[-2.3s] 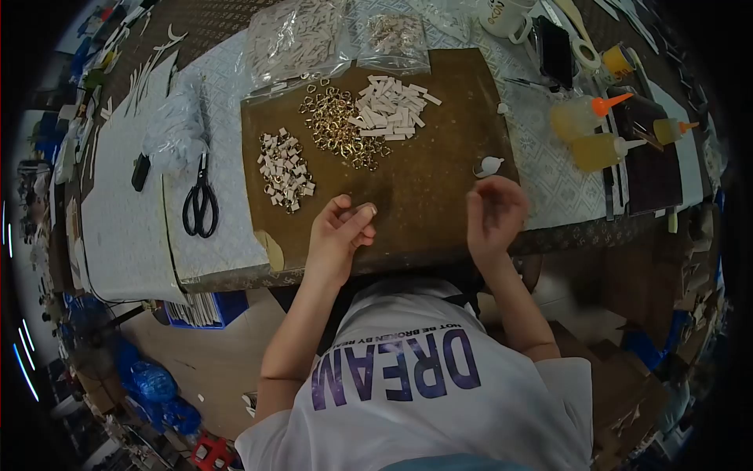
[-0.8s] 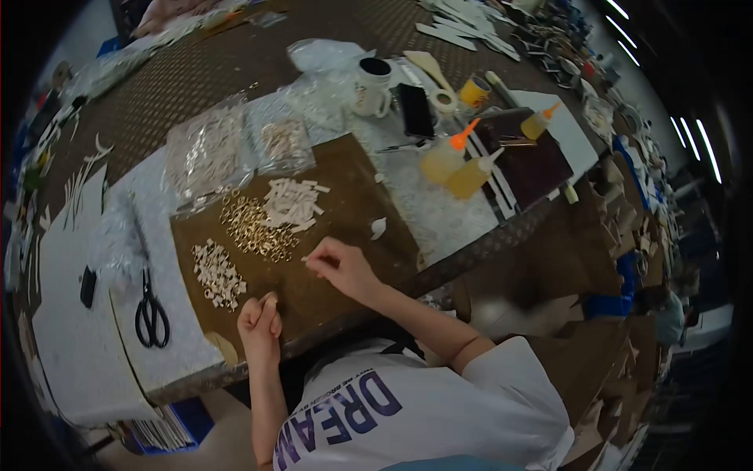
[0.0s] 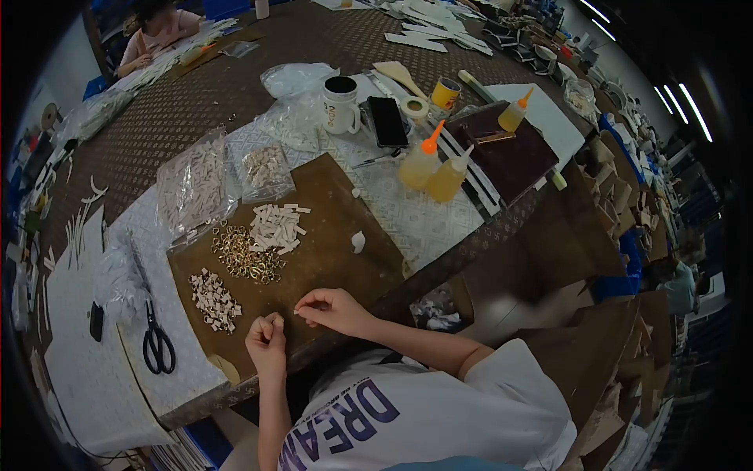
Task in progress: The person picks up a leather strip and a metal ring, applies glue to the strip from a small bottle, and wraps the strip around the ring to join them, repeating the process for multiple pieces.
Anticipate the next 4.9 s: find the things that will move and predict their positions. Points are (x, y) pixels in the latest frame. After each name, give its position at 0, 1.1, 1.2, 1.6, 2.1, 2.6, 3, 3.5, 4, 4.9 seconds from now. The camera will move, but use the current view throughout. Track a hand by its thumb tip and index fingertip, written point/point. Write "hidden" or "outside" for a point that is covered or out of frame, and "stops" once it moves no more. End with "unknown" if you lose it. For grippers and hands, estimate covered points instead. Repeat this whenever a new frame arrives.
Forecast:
gold ring with leather tab: (278, 317) (301, 325) (302, 321) (300, 323) (303, 322) (302, 322) (302, 320) (298, 324) (297, 327) (236, 318)
left hand: (280, 321)/(270, 338) (293, 323)/(296, 318) (295, 324)/(296, 319) (292, 326)/(293, 321) (295, 326)/(296, 321) (295, 321)/(298, 318) (296, 324)/(296, 321) (292, 327)/(294, 323) (291, 330)/(292, 326) (231, 323)/(230, 316)
right hand: (303, 314)/(299, 312) (304, 329)/(313, 330) (304, 327)/(312, 327) (303, 333)/(308, 333) (305, 331)/(313, 331) (305, 329)/(315, 329) (303, 327)/(312, 326) (302, 332)/(311, 331) (301, 334)/(309, 332) (297, 318)/(289, 314)

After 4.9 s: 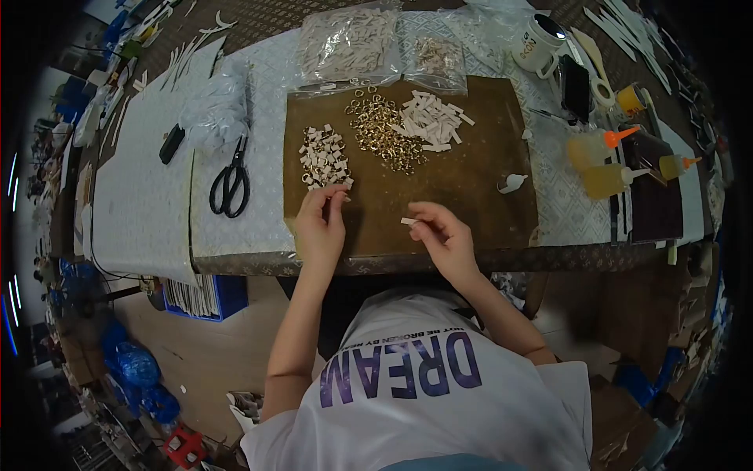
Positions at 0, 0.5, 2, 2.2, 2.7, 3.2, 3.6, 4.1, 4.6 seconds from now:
small white glue bottle: (513, 183) (513, 183) (513, 183) (513, 183) (513, 183) (472, 221) (468, 224) stops
cream leather strip: (408, 221) (444, 204) (428, 229) (428, 228) (435, 214) (428, 209) (426, 211) (428, 218) (424, 218)
gold metal ring: hidden (398, 169) (424, 228) (425, 227) (432, 212) (425, 210) (422, 213) stops
left hand: (337, 194)/(340, 187) (396, 170)/(392, 163) (421, 226)/(423, 213) (422, 231)/(425, 218) (425, 213)/(428, 203) (418, 210)/(420, 199) (417, 215)/(418, 204) (420, 221)/(422, 211) (412, 218)/(416, 209)
right hand: (417, 225)/(411, 217) (455, 208)/(448, 202) (435, 235)/(437, 231) (435, 233)/(438, 230) (506, 190)/(520, 175) (469, 232)/(473, 204) (465, 234)/(467, 207) stops

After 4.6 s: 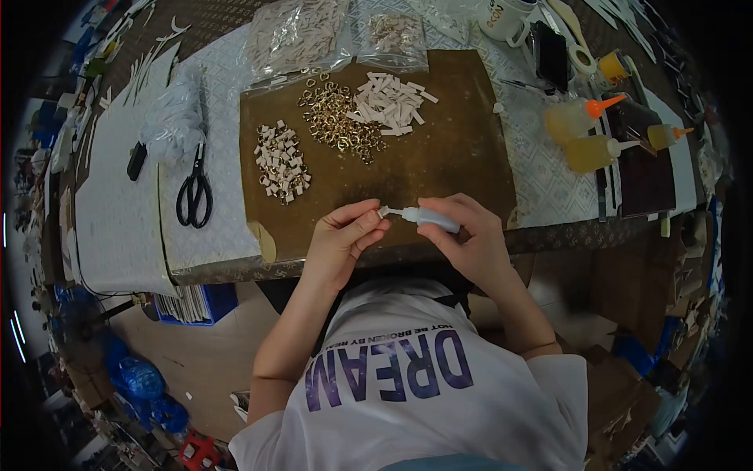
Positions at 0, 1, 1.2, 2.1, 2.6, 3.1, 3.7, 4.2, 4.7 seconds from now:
small white glue bottle: (429, 218) (459, 175) (466, 173) (476, 166) stops
cream leather strip: (384, 212) (384, 214) (385, 215) (373, 215) (336, 222) (342, 219) (347, 224) (361, 226) (364, 230)
gold metal ring: (380, 213) (381, 213) (382, 214) hidden hidden hidden hidden (359, 226) (361, 230)
cream leather strip: hidden hidden hidden hidden (396, 133) (389, 205) (378, 222) hidden hidden
left hand: (370, 214)/(374, 202) (373, 214)/(376, 204) (374, 216)/(377, 206) (367, 215)/(346, 216) (331, 224)/(310, 232) (339, 222)/(315, 235) (341, 227)/(314, 242) (354, 233)/(351, 224) (359, 237)/(358, 224)
right hand: (426, 229)/(426, 204) (458, 189)/(453, 165) (461, 186)/(463, 161) (422, 175)/(421, 169) (409, 140)/(412, 131) (397, 212)/(395, 205) (391, 220)/(381, 215) (375, 234)/(373, 220) (374, 231)/(375, 227)

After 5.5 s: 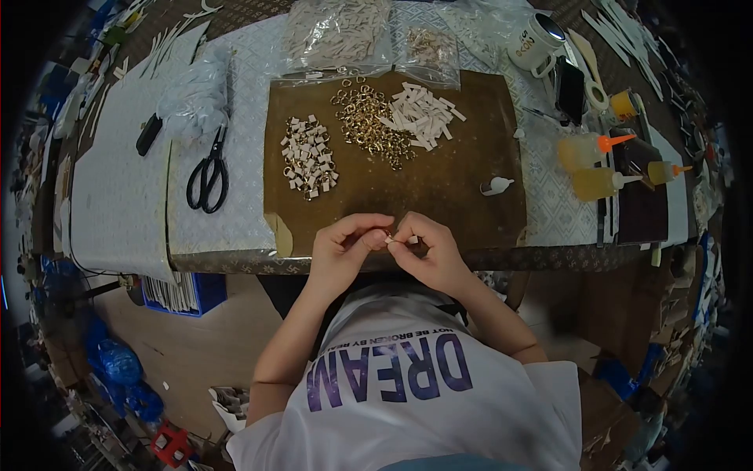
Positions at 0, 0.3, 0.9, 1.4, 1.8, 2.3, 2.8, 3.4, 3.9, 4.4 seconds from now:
cream leather strip: (389, 239) (395, 233) (401, 231) (400, 234) (395, 243) (392, 244) (331, 182) hidden hidden hidden
gold metal ring: (387, 235) (393, 232) (398, 230) (397, 231) (393, 242) (390, 243) (328, 183) hidden hidden hidden
cream leather strip: (413, 239) hidden hidden hidden hidden hidden (412, 220) (444, 202) (421, 222) (418, 236)
gold metal ring: hidden hidden hidden hidden hidden hidden hidden (406, 158) (417, 220) (415, 233)
left hand: (381, 236)/(388, 226) (387, 235)/(390, 223) (393, 232)/(399, 223) (390, 234)/(395, 224) (387, 243)/(392, 234) (380, 241)/(386, 236) (324, 188)/(324, 181) (402, 167)/(398, 157) (407, 217)/(416, 207) (410, 235)/(413, 224)
right hand: (395, 246)/(406, 246) (394, 241)/(408, 246) (403, 238)/(416, 243) (401, 239)/(414, 244) (405, 252)/(417, 251) (402, 254)/(406, 249) (421, 223)/(416, 208) (454, 209)/(444, 202) (435, 226)/(429, 219) (427, 240)/(428, 236)

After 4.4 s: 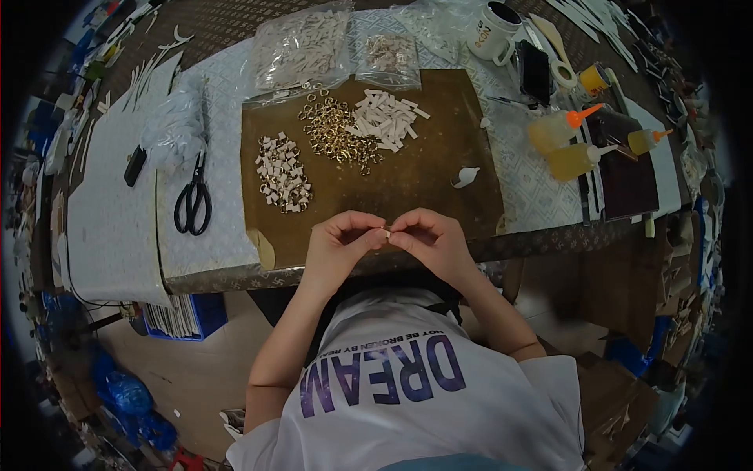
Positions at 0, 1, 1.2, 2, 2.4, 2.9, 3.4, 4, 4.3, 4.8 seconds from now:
small white glue bottle: (467, 175) (465, 177) (483, 178) (442, 169) stops
cream leather strip: (387, 234) (396, 208) (392, 204) (389, 214) (385, 217) (398, 211) (371, 218) (376, 214) (380, 213) (395, 208)
gold metal ring: (384, 232) (393, 207) (389, 204) (386, 216) (381, 218) (393, 211) (367, 219) (371, 216) (376, 214) (391, 209)
left hand: (379, 234)/(381, 223) (386, 209)/(387, 199) (382, 208)/(383, 195) (378, 218)/(381, 207) (373, 220)/(375, 209) (386, 212)/(388, 201) (360, 221)/(362, 208) (365, 217)/(366, 206) (369, 216)/(371, 204) (383, 211)/(386, 198)
right hand: (396, 237)/(397, 233) (457, 186)/(465, 165) (476, 186)/(480, 165) (472, 157)/(480, 155) (479, 161)/(480, 164) (529, 230)/(527, 222) (517, 190)/(519, 183) (504, 189)/(509, 188) (524, 203)/(525, 204) (566, 205)/(567, 204)

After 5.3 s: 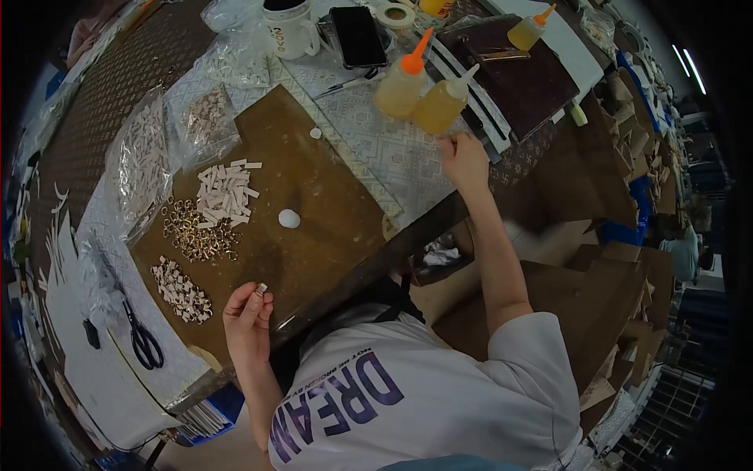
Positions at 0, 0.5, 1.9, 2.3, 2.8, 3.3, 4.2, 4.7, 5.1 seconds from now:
small white glue bottle: (288, 218) (288, 218) (273, 285) (271, 285) (289, 248) (306, 219) (304, 207) stops
cream leather strip: (261, 287) (257, 280) (243, 292) (246, 290) (243, 290) (249, 294) (243, 293) (220, 316) (210, 329)
gold metal ring: (259, 291) (255, 283) (242, 295) (245, 293) (242, 293) (246, 294) hidden hidden hidden
left hand: (253, 296)/(249, 284) (249, 290)/(245, 277) (238, 302)/(236, 290) (241, 300)/(240, 287) (233, 300)/(234, 286) (240, 300)/(239, 288) (239, 297)/(228, 305) (219, 319)/(208, 329) (210, 333)/(202, 345)
right hand: (447, 145)/(451, 145) (366, 233)/(359, 205) (280, 297)/(255, 277) (283, 297)/(257, 277) (292, 258)/(282, 240) (309, 231)/(300, 208) (308, 215)/(311, 186) (237, 229)/(240, 219) (243, 231)/(248, 227)

